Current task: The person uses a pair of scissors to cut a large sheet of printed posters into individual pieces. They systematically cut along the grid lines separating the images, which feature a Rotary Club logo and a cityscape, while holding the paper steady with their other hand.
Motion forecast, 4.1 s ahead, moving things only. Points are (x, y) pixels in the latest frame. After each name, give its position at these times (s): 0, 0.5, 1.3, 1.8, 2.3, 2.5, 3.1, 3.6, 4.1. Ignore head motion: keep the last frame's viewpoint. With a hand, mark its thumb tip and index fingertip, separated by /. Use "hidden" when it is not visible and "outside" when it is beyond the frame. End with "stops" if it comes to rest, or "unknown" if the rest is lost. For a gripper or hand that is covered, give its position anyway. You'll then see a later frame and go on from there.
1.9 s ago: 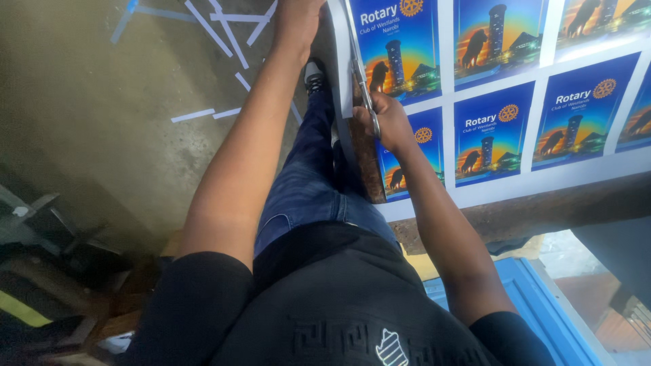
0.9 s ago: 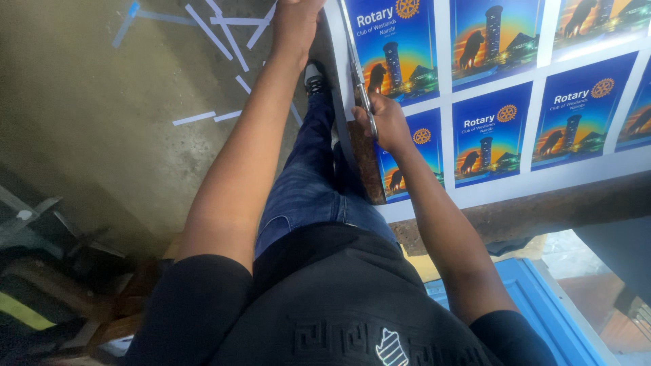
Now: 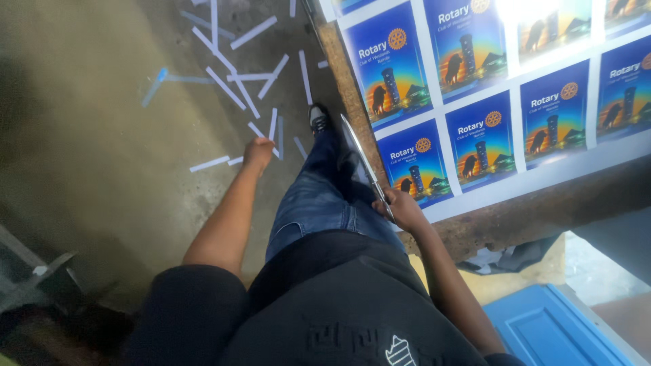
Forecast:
large metal scissors: (370, 173) (383, 185) (372, 132) (361, 128) (344, 148) (345, 143) stops
large sheet of printed Rotary posters: (498, 89) (498, 89) (498, 89) (497, 93) (474, 126) (479, 124) (478, 123) stops
white paper strip: hidden outside outside (319, 11) (308, 46) stops
left hand: (272, 142)/(270, 141) (286, 165)/(286, 159) (318, 59)/(319, 56) (337, 55)/(334, 58) (327, 95)/(326, 98) stops
right hand: (371, 203)/(380, 206) (380, 217)/(386, 216) (372, 164)/(373, 165) (362, 161)/(365, 161) (342, 179)/(346, 173) (344, 176)/(348, 169) (341, 169)/(349, 170) (340, 170)/(348, 171) (339, 162)/(347, 162)

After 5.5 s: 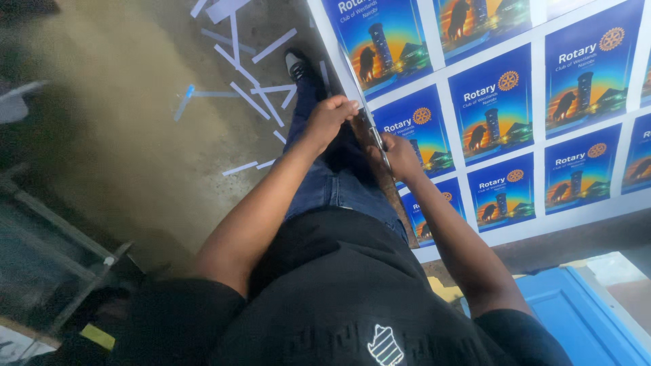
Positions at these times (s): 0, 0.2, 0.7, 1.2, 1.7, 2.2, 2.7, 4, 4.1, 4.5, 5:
large metal scissors: (373, 127) (367, 111) (369, 114) (367, 112) (365, 106) (362, 99) (360, 94) (344, 58) (347, 68) (351, 155) (364, 180)
white paper strip: (338, 57) (336, 56) (338, 53) (334, 49) (331, 50) (332, 51) (331, 49) (320, 34) (311, 45) (237, 58) hidden
left hand: (358, 104)/(358, 111) (358, 106)/(356, 111) (330, 57)/(334, 60) (324, 40)/(330, 48) (324, 43)/(329, 51) (324, 43)/(328, 47) (323, 40)/(329, 44) (320, 45)/(325, 51) (308, 48)/(313, 51) (264, 82)/(256, 80) (336, 129)/(335, 123)
right hand: (366, 146)/(375, 147) (362, 141)/(370, 137) (366, 138)/(374, 145) (363, 134)/(377, 143) (362, 127)/(370, 132) (356, 117)/(362, 120) (354, 109)/(363, 118) (347, 101)/(356, 103) (353, 110)/(358, 110) (364, 186)/(371, 182) (370, 209)/(379, 205)

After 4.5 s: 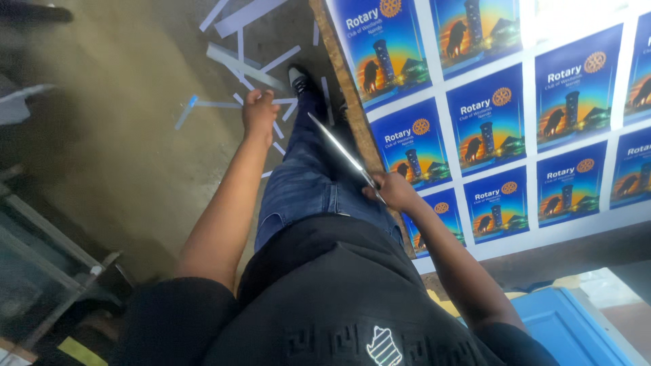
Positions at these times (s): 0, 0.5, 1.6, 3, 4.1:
large metal scissors: (351, 163) (363, 188) (400, 190) (460, 214) (457, 209)
large sheet of printed Rotary posters: (509, 122) (509, 122) (509, 122) (470, 147) (468, 153)
single Rotary poster: (433, 223) (433, 223) (433, 223) (411, 169) (412, 170)
left hand: (269, 90)/(262, 89) (337, 138)/(336, 132) (358, 141)/(359, 137) (414, 197)/(409, 196) (416, 199)/(411, 197)
right hand: (363, 193)/(370, 190) (369, 217)/(376, 213) (381, 221)/(385, 224) (463, 250)/(466, 244) (455, 241)/(462, 242)

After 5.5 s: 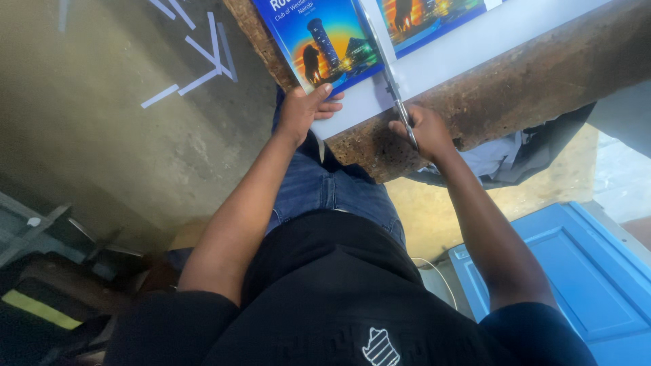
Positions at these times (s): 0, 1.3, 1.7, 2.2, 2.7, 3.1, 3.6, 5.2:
large metal scissors: (392, 83) (385, 65) (381, 51) (378, 41) (376, 37) (372, 30) (372, 28) outside
large sheet of printed Rotary posters: (422, 36) (426, 29) (428, 28) (427, 24) (430, 23) (429, 24) (430, 20) outside
single Rotary poster: (320, 37) (317, 35) (317, 37) (318, 35) (317, 34) (315, 34) (316, 33) outside
left hand: (332, 83)/(333, 87) (334, 86)/(335, 86) (335, 86)/(335, 85) (335, 86)/(335, 86) (334, 87)/(336, 88) (330, 87)/(336, 85) (330, 86)/(337, 85) (261, 43)/(262, 24)
right hand: (392, 122)/(402, 125) (375, 101)/(392, 109) (363, 84)/(386, 91) (359, 73)/(383, 81) (356, 68)/(382, 78) (354, 59)/(388, 70) (354, 60)/(385, 71) (374, 48)/(388, 62)

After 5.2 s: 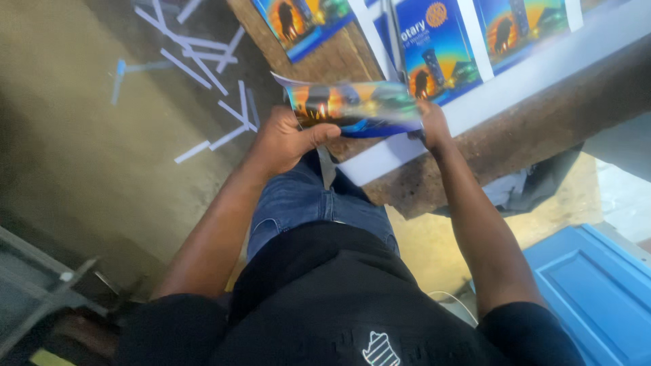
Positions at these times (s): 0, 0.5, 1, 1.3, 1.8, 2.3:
large metal scissors: (398, 61) (409, 76) (408, 76) (407, 79) (394, 93) (383, 79)
large sheet of printed Rotary posters: (468, 51) (468, 51) (468, 51) (468, 51) (456, 30) (454, 41)
single Rotary poster: (351, 108) outside hidden hidden hidden hidden
left hand: (340, 129)/(339, 116) outside outside (259, 5)/(252, 13) (309, 59)/(307, 64) (307, 55)/(303, 65)
right hand: (398, 113)/(409, 122) (399, 109)/(413, 129) (399, 111)/(412, 128) (399, 111)/(410, 127) (389, 130)/(402, 136) (378, 112)/(391, 116)

